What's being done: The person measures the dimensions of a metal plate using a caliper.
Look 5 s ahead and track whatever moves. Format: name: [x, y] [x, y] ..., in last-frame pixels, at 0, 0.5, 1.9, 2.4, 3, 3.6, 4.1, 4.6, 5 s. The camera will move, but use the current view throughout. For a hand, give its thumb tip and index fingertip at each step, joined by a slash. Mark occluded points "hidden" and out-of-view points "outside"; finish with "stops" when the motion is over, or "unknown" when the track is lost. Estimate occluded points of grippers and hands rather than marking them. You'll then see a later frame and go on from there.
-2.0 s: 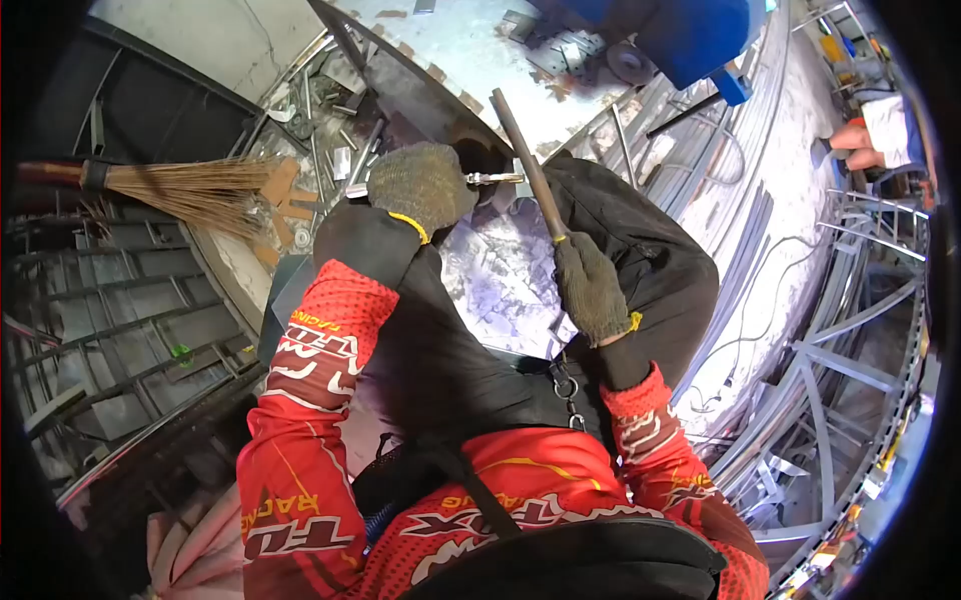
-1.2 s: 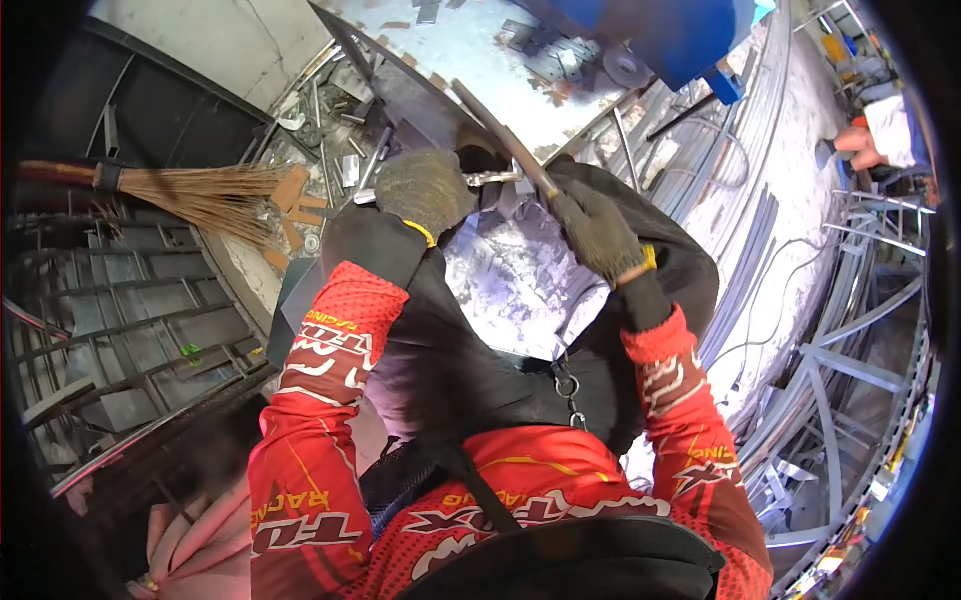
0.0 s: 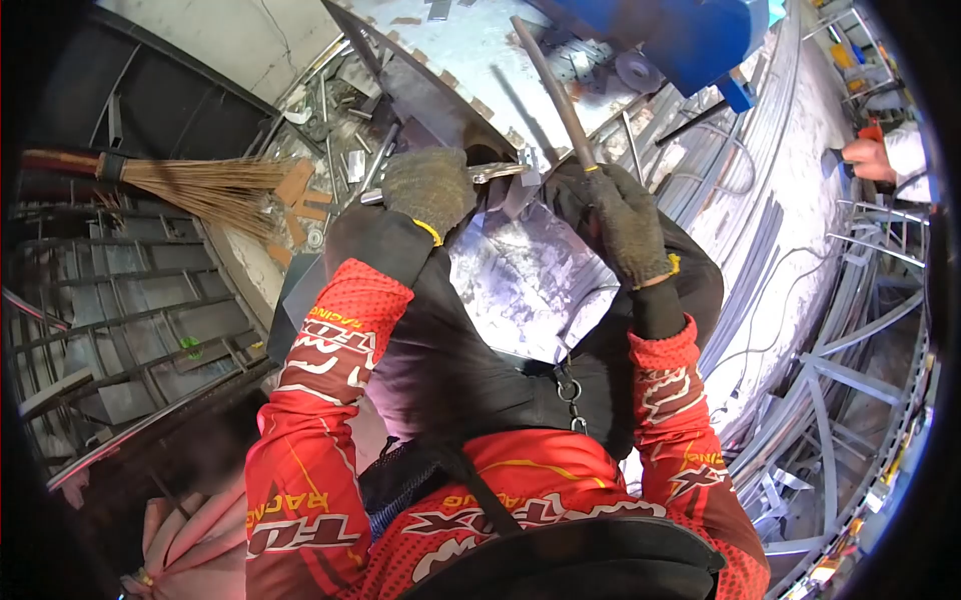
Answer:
long metal hand file with black and yellow handle: [566, 111] [538, 163] [513, 154] [511, 147] [567, 166] [546, 189] [547, 183] [547, 182] [532, 156]
silver locking pliers: [446, 180] [444, 181] [439, 179] [441, 177] [445, 157] stops
left hand: [458, 181]/[450, 173] [457, 183]/[449, 175] [453, 181]/[444, 172] [459, 181]/[447, 169] [463, 174]/[442, 167] [456, 175]/[455, 161] [458, 174]/[451, 160] [456, 172]/[448, 158] [454, 166]/[446, 154]
right hand: [585, 180]/[579, 196] [576, 202]/[583, 224] [555, 194]/[560, 208] [549, 188]/[552, 193] [590, 233]/[580, 248] [569, 252]/[567, 260] [575, 238]/[577, 245] [571, 231]/[570, 244] [554, 203]/[554, 220]

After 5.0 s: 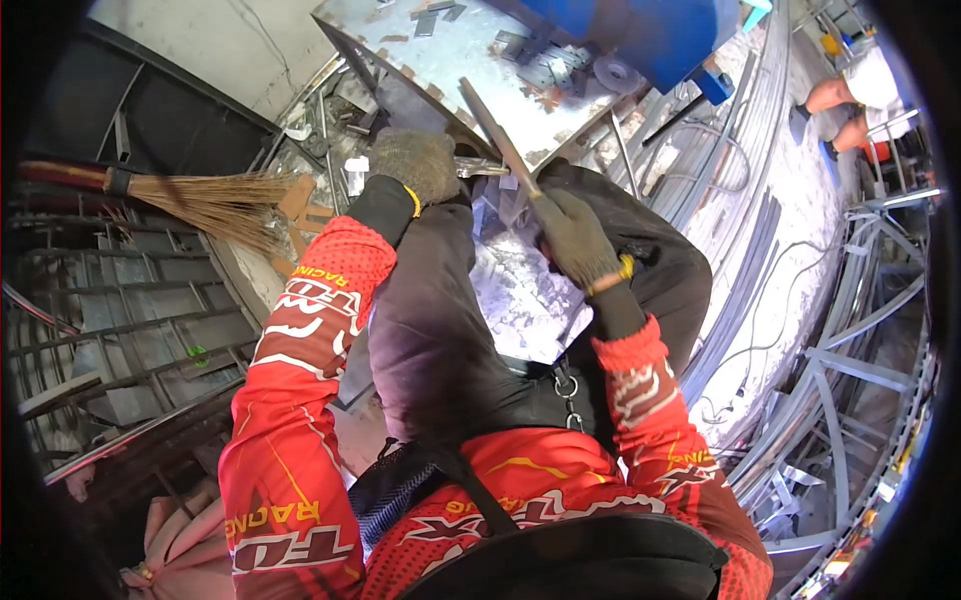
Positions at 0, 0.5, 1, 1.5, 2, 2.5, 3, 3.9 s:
long metal hand file with black and yellow handle: [514, 160] [518, 175] [544, 138] [510, 148] [513, 158] [532, 118] [540, 190] [560, 159]
right hand: [535, 203]/[538, 220] [537, 227]/[539, 245] [553, 203]/[554, 215] [535, 201]/[545, 204] [544, 201]/[549, 212] [561, 164]/[563, 176] [570, 238]/[573, 246] [578, 206]/[575, 220]

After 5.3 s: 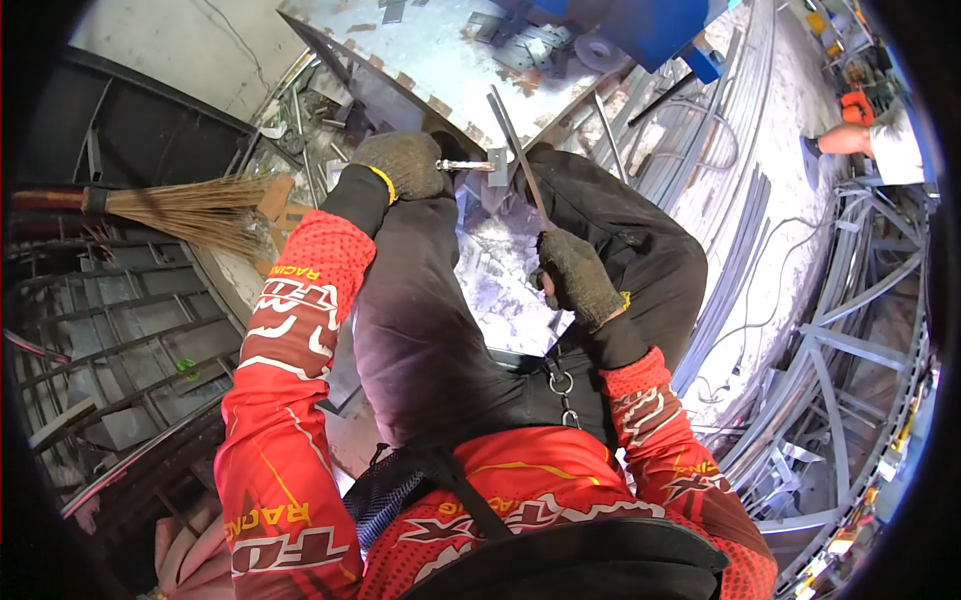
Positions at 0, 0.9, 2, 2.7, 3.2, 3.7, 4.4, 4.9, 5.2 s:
long metal hand file with black and yellow handle: [529, 180] [516, 184] [503, 202] [577, 169] [571, 172] [571, 173] [532, 177] [490, 146] [510, 180]
silver locking pliers: [419, 165] [422, 165] [414, 163] [412, 161] [406, 144] [410, 143] [469, 203] [490, 206] [484, 211]
small rectangular metal plate: [497, 167] [496, 166] [491, 163] [486, 158] [476, 126] [466, 103] [462, 129] [465, 136] [465, 140]
left hand: [428, 179]/[424, 170] [427, 179]/[424, 167] [422, 172]/[416, 160] [430, 188]/[403, 143] [422, 175]/[395, 124] [419, 153]/[401, 137] [491, 211]/[457, 171] [502, 216]/[471, 167] [512, 228]/[488, 182]
right hand: [541, 264]/[544, 258] [537, 238]/[538, 269] [527, 245]/[528, 251] [582, 233]/[574, 256] [573, 239]/[569, 255] [571, 242]/[564, 247] [549, 247]/[546, 244] [511, 209]/[524, 200] [530, 245]/[542, 239]

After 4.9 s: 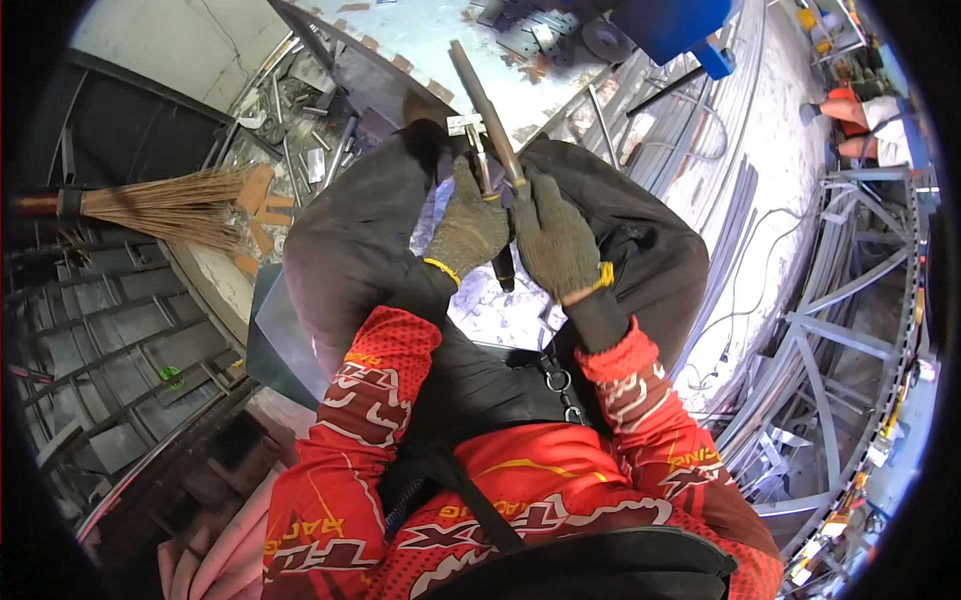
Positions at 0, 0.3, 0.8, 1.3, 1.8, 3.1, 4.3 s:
long metal hand file with black and yellow handle: [497, 135] [517, 172] [536, 182] [496, 125] [497, 131] [510, 151] [579, 146]
silver locking pliers: [491, 198] [486, 203] [482, 204] [481, 204] [484, 205] [486, 206] [404, 140]
small rectangular metal plate: [466, 123] [466, 127] [469, 126] [468, 128] [472, 130] [473, 133] [490, 166]
left hand: [503, 209]/[472, 157] [516, 221]/[489, 173] [503, 223]/[480, 171] [509, 224]/[505, 230] [507, 218]/[486, 173] [501, 239]/[496, 190] [409, 158]/[422, 139]
right hand: [520, 202]/[532, 193] [540, 241]/[551, 233] [564, 250]/[572, 251] [520, 194]/[527, 182] [525, 191]/[537, 193] [536, 208]/[547, 212] [598, 224]/[587, 222]

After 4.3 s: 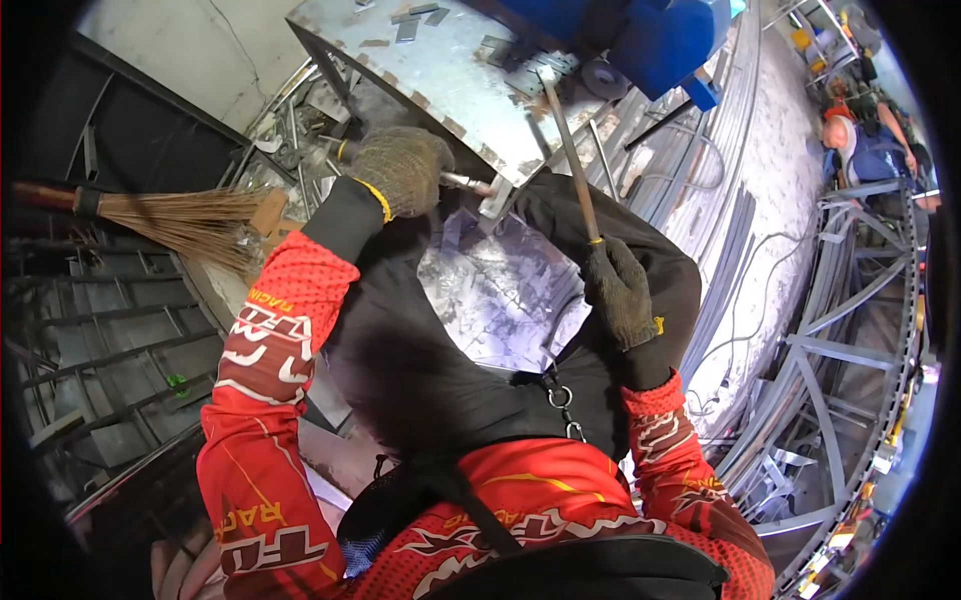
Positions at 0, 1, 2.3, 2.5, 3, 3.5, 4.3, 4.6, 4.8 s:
long metal hand file with black and yellow handle: [578, 178] [535, 202] [513, 164] [514, 193] [548, 164] [514, 149] [147, 559] [264, 557] [358, 267]
small rectangular metal plate: [497, 196] [503, 187] [503, 188] [503, 179] [502, 155] [503, 161] [483, 150] [477, 153] [479, 162]
left hand: [424, 187]/[436, 171] [448, 195]/[445, 185] [445, 179]/[453, 161] [442, 193]/[442, 177] [444, 173]/[443, 155] [441, 169]/[440, 155] [423, 169]/[424, 150] [419, 174]/[418, 158] [416, 181]/[408, 175]
right hand: [595, 250]/[586, 248] [566, 270]/[570, 257] [534, 229]/[541, 221] [538, 247]/[545, 244] [565, 231]/[568, 223] [533, 206]/[544, 201] outside outside [542, 479]/[520, 483]

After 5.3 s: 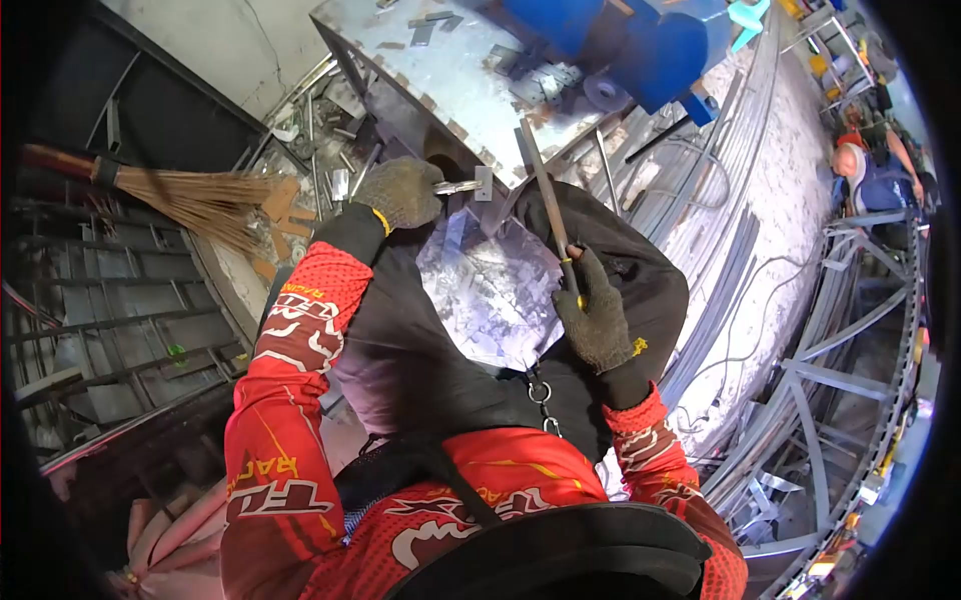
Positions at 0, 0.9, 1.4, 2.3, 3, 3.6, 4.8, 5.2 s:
long metal hand file with black and yellow handle: [553, 210] [485, 158] [488, 154] [534, 176] [501, 94] [487, 98] [487, 98] [507, 115]
silver locking pliers: [419, 189] [429, 194] [428, 197] [488, 185] [461, 187] [422, 67] [402, 38] [435, 144]
small rectangular metal plate: [483, 183] [492, 188] [492, 191] [483, 112] hidden hidden hidden hidden
left hand: [430, 200]/[433, 187] [442, 203]/[441, 191] [438, 209]/[438, 197] [515, 162]/[508, 173] [442, 137]/[480, 157] [435, 56]/[424, 71] [397, 30]/[383, 43] [440, 180]/[420, 156]
right hand: [562, 295]/[575, 250] [506, 231]/[510, 182] [501, 218]/[507, 175] [502, 289]/[518, 262] [525, 129]/[529, 109] [439, 119]/[443, 94] [425, 118]/[432, 94] [537, 172]/[546, 143]

